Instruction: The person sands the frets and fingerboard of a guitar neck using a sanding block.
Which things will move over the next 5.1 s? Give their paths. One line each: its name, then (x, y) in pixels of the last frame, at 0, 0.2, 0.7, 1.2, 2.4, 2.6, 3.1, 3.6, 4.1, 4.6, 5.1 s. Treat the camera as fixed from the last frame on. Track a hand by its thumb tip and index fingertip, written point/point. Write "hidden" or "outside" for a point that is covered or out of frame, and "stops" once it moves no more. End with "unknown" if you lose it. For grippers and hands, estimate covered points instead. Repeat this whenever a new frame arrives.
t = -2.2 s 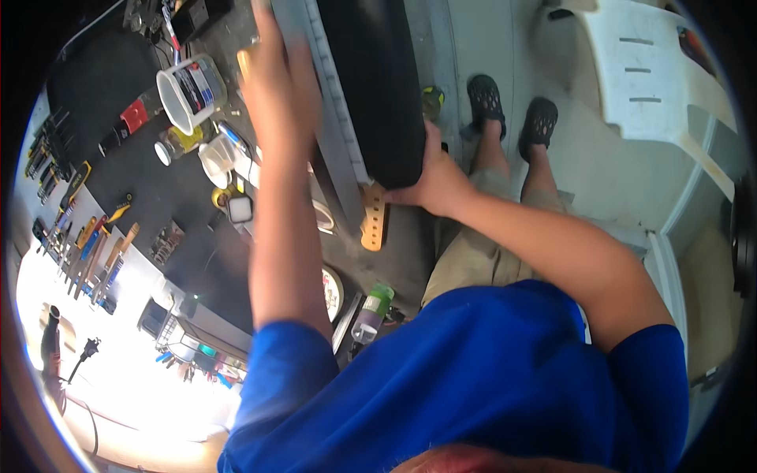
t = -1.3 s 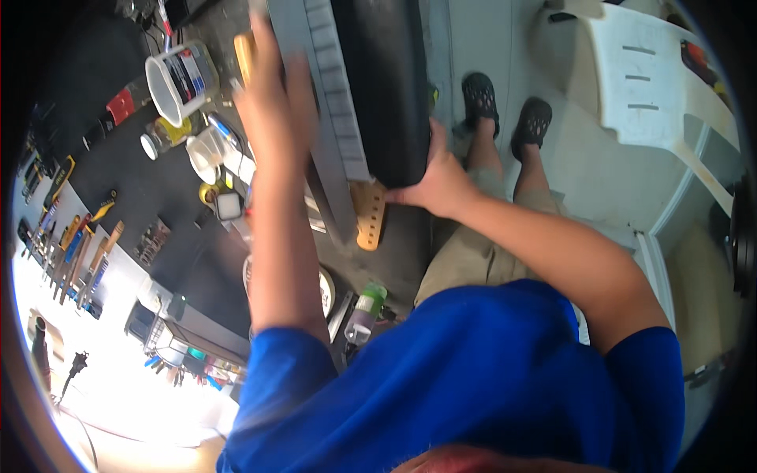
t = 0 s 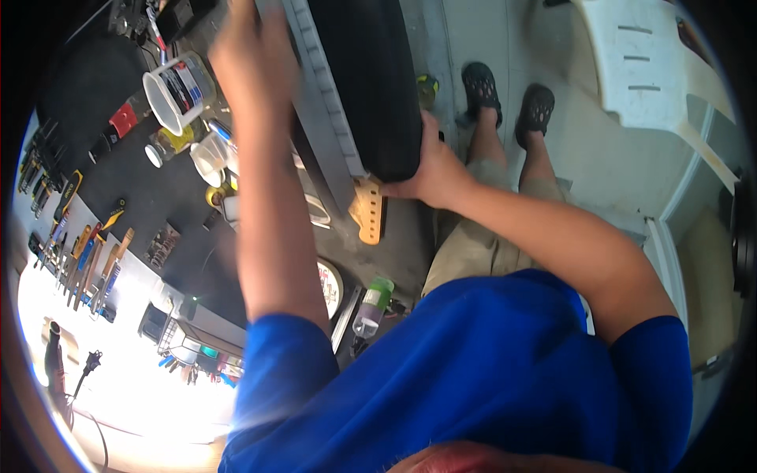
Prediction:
long grey sanding beam: (289, 65) (299, 99) (292, 60) (274, 10) (305, 93) (280, 67) (298, 77) (301, 77) (300, 64) outside outside
guitar neck with taped fingerboard: (328, 83) (326, 85) (318, 78) (315, 76) (342, 88) (340, 96) (350, 95) (341, 90) (337, 39) stops
left hand: (271, 18)/outside (297, 57)/(259, 21) (280, 26)/outside outside (291, 56)/(254, 16) outside outside outside (297, 35)/outside outside outside
right hand: (385, 191)/(420, 108) (387, 190)/(423, 108) (385, 190)/(418, 111) (382, 191)/(418, 107) (392, 186)/(427, 106) (388, 191)/(422, 110) (392, 186)/(425, 106) (386, 192)/(422, 110) (394, 157)/(432, 92) (360, 63)/outside unknown

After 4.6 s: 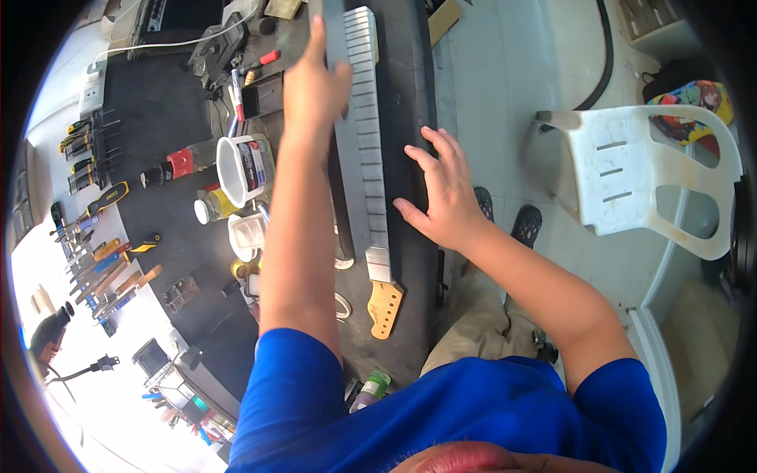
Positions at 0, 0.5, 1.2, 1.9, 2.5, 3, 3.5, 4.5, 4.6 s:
long grey sanding beam: (339, 101) (339, 89) (352, 159) (351, 74) (341, 108) (353, 135) (359, 144) (356, 77) (363, 105)
left hand: (341, 68)/(318, 23) (341, 67)/(318, 24) (355, 127)/(326, 83) (351, 30)/outside (347, 83)/(322, 45) (354, 102)/(328, 62) (364, 108)/(338, 71) (359, 73)/(331, 37) (366, 90)/(340, 50)
right hand: (402, 198)/(410, 146) outside outside outside (431, 97)/(406, 103) (429, 53)/(389, 88) (418, 53)/(388, 89) (405, 105)/(395, 53) (412, 103)/(402, 52)

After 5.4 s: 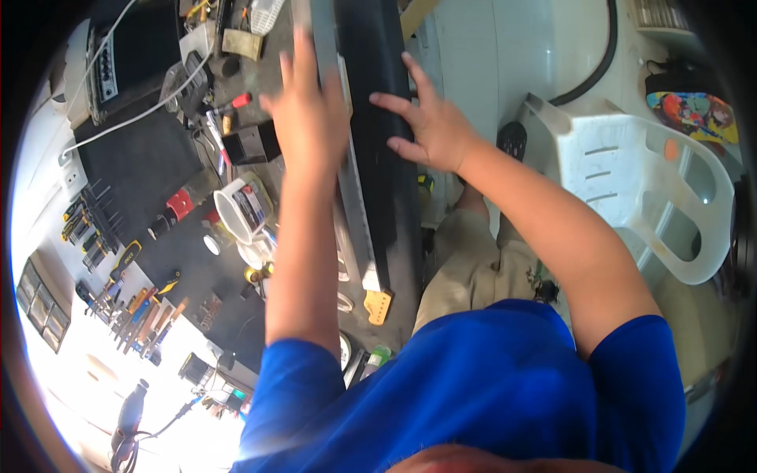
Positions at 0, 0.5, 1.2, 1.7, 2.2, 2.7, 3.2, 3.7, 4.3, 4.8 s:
long grey sanding beam: (334, 112) (348, 169) (319, 100) (324, 142) (331, 189) (335, 205) (349, 219) (344, 184) (343, 239) (349, 208)
guitar neck with taped fingerboard: (356, 183) (356, 183) (356, 183) (356, 183) (356, 183) (356, 183) (356, 183) (356, 183) (356, 183) (383, 193)
left hand: (337, 87)/(303, 47) (346, 142)/(315, 101) (322, 81)/(286, 42) (324, 113)/(285, 75) (330, 150)/(296, 111) (329, 170)/(297, 135) (355, 201)/(325, 167) (369, 202)/(318, 159) (433, 241)/(396, 258) (399, 277)/(390, 293)
right hand: (392, 140)/(375, 97) (398, 142)/(381, 99) (394, 143)/(375, 98) (398, 137)/(382, 92) (392, 129)/(348, 98) (394, 129)/(348, 98) (397, 124)/(354, 92) (361, 97)/(328, 81) (341, 172)/(319, 193) (359, 194)/(348, 238)

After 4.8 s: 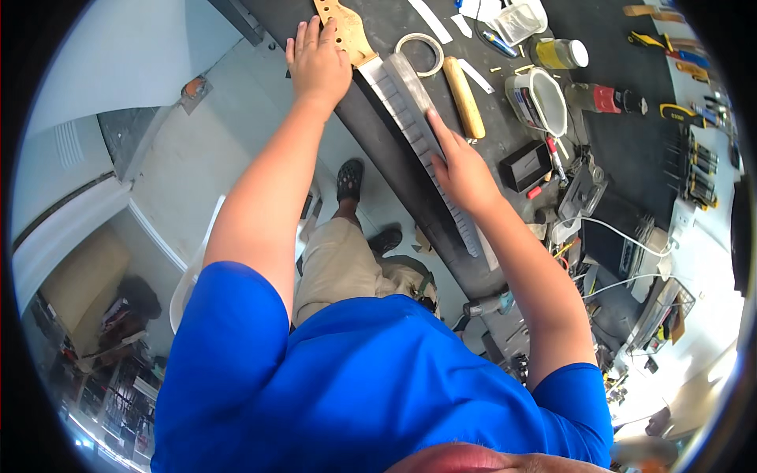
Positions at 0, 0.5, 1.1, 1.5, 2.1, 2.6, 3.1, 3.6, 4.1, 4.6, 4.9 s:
long grey sanding beam: (442, 148) (453, 148) (462, 172) (445, 134) (466, 184) (446, 171) (428, 151) (427, 147) (453, 156) (454, 154) (460, 159)
guitar neck with taped fingerboard: (408, 124) (421, 133) (421, 137) (425, 136) (425, 139) (426, 145) (427, 151) (437, 162) (442, 158) (440, 164) (427, 141)
left hand: (339, 47)/(335, 20) (328, 37)/(326, 14) (318, 35)/(317, 12) (319, 33)/(321, 8) (318, 32)/(320, 8) (319, 30)/(322, 6) (314, 26)/(312, 2) (312, 23)/outside (316, 23)/outside (315, 27)/(312, 3) (327, 31)/(316, 4)
right hand: (437, 159)/(432, 110) (445, 153)/(440, 105) (455, 168)/(445, 129) (434, 128)/(425, 85) (459, 174)/(452, 138) (438, 158)/(430, 121) (412, 134)/(403, 97) (416, 121)/(404, 81) (428, 111)/(418, 73) (423, 110)/(411, 68) (441, 165)/(455, 109)

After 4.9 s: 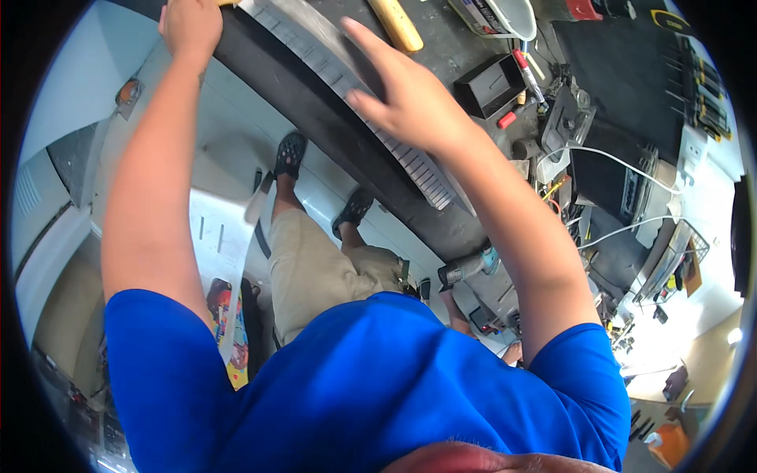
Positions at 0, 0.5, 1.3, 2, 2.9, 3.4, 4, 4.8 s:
long grey sanding beam: (376, 85) (320, 50) (279, 34) (285, 42) (293, 44) (318, 55) (302, 23) (293, 69)
guitar neck with taped fingerboard: (337, 77) (276, 34) (220, 19) (236, 32) (260, 35) (269, 37) (276, 31) (256, 39)
left hand: outside (174, 77)/(150, 56) (191, 21)/(174, 16) (193, 22)/(173, 16) (193, 11)/outside (184, 16)/(168, 3) outside (197, 4)/outside
right hand: (352, 98)/(353, 21) (373, 145)/(373, 54) (310, 71)/(284, 17) (301, 67)/(274, 16) (295, 50)/(264, 3) (309, 58)/(285, 10) (260, 11)/outside (298, 66)/(269, 18)

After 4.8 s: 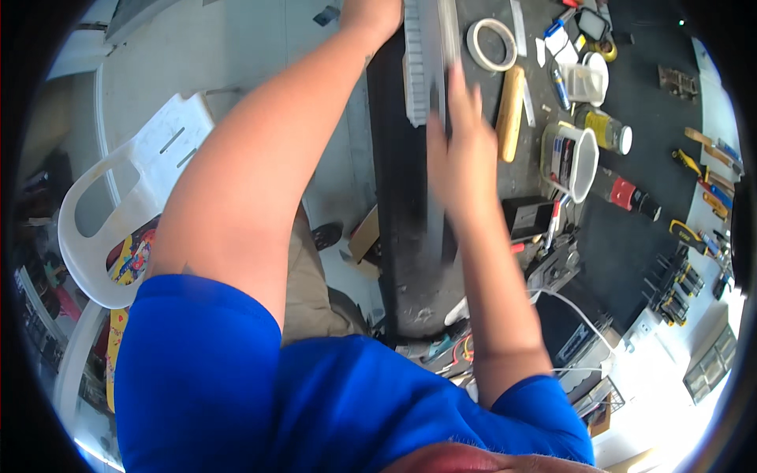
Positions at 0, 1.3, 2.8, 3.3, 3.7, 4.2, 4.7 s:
long grey sanding beam: (438, 106) (427, 105) (459, 91) (466, 95) (469, 212) (577, 198) (545, 244)
guitar neck with taped fingerboard: (413, 50) (419, 62) (429, 67) (428, 59) (424, 51) (424, 42) (425, 18)
right hand: (442, 107)/(463, 55) (425, 91)/(440, 41) (440, 53)/(456, 10) (460, 91)/(485, 42) (461, 250)/(483, 207) (541, 239)/(557, 219) (549, 290)/(557, 248)

